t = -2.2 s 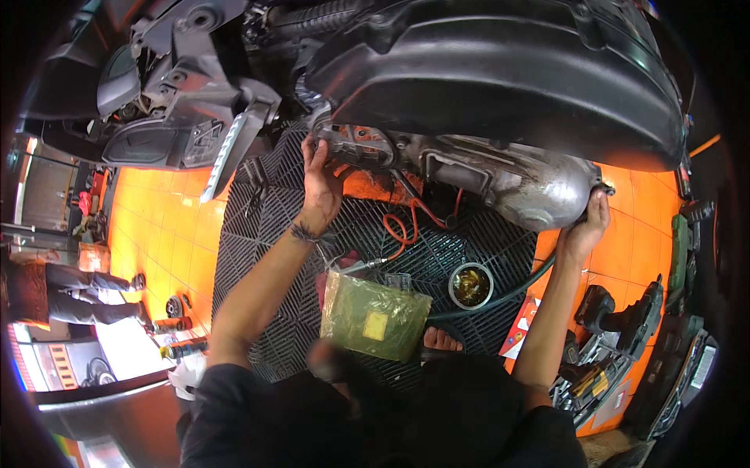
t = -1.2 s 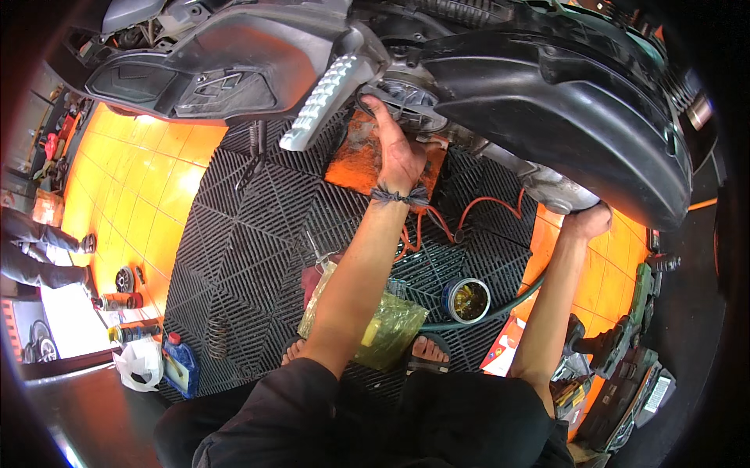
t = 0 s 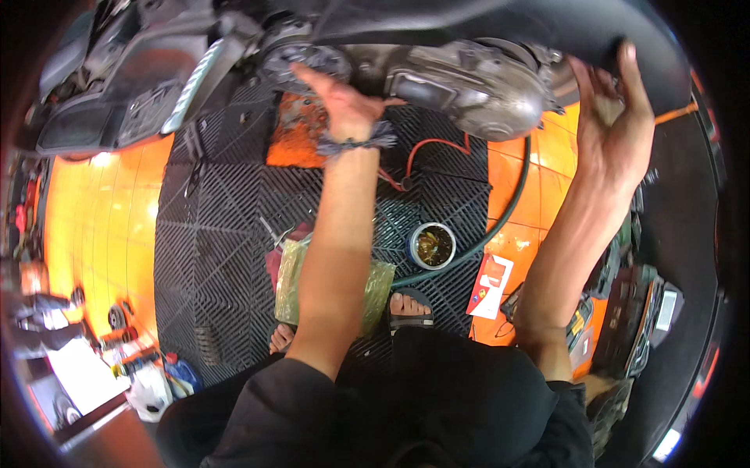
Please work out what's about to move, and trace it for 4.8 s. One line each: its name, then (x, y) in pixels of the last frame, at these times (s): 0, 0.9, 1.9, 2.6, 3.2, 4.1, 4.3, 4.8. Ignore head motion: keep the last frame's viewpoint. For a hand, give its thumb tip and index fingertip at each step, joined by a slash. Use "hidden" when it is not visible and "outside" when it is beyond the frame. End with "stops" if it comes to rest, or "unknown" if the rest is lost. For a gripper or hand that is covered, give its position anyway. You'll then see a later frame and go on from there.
silver metal CVT transmission cover: (428, 82) (426, 73) (411, 85) (409, 87) (413, 83) (412, 83) (403, 80) (417, 70)
left hand: (278, 70)/(338, 42) (270, 62)/(326, 47) (273, 62)/(325, 43) (286, 66)/(329, 47) (283, 60)/(335, 44) (293, 54)/(342, 29) (294, 53)/(342, 24) (297, 50)/(350, 42)
right hand: (621, 49)/(603, 38) (617, 36)/(603, 25) (537, 107)/(510, 87) (547, 96)/(521, 74) (540, 86)/(517, 63) (538, 92)/(520, 72) (551, 107)/(548, 96) (537, 122)/(548, 126)

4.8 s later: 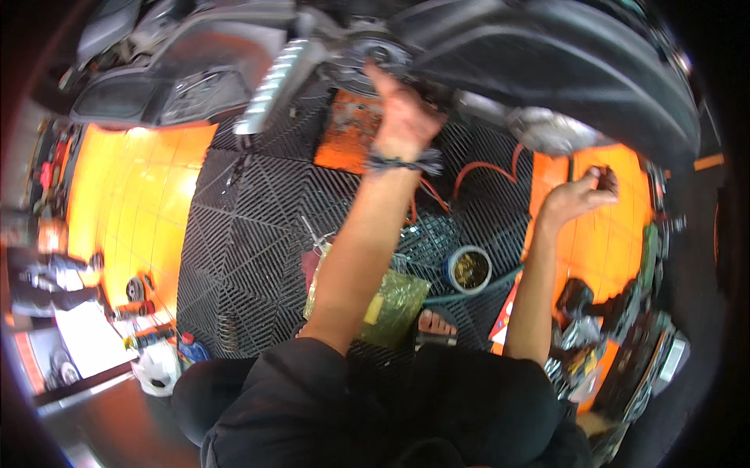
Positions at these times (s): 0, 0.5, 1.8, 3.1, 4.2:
left hand: (370, 56)/(421, 55) (374, 156)/(383, 160) (389, 188)/(389, 186) (503, 284)/(510, 285) (509, 313)/(511, 328)
right hand: (592, 168)/(601, 173) (484, 361)/(483, 356) (527, 395)/(530, 392) (538, 383)/(540, 383) (526, 385)/(532, 376)

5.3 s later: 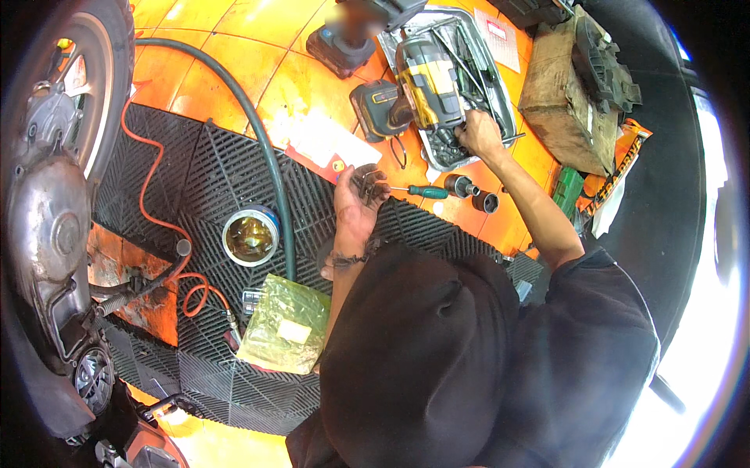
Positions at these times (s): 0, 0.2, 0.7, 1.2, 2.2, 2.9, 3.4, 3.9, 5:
handful of dark bolts: (369, 185) (369, 185) (385, 184) (374, 190) (367, 194) (365, 195) (357, 196) (348, 200) (319, 220)
left hand: (349, 167)/(374, 167) (349, 165)/(380, 163) (364, 164)/(393, 164) (355, 171)/(383, 170) (349, 176)/(376, 174) (348, 175)/(373, 173) (341, 178)/(365, 174) (328, 182)/(355, 176) (298, 205)/(318, 198)
right hand: (463, 128)/(462, 122) (454, 117)/(457, 110) (440, 151)/(436, 146) (453, 153)/(452, 146) (484, 146)/(483, 142) (478, 142)/(468, 128) (447, 144)/(446, 132) (476, 124)/(474, 114) (326, 202)/(324, 193)

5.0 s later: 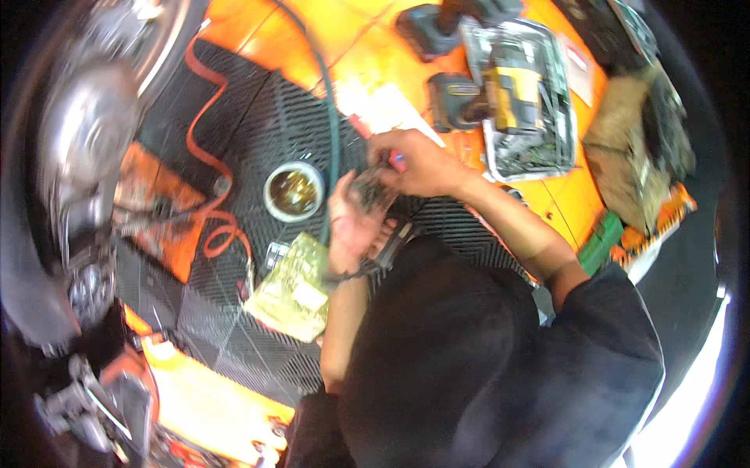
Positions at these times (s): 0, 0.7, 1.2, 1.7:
handful of dark bolts: (367, 192) (123, 270) (70, 296) (85, 293)
single long bolt: hidden (225, 73) (85, 62) hidden
left hand: (351, 172)/(372, 170) (100, 245)/(122, 225) (46, 287)/(45, 223) (54, 285)/(54, 246)
right hand: (380, 175)/(380, 166) (240, 86)/(243, 71) (92, 67)/(96, 52) (92, 61)/(93, 38)

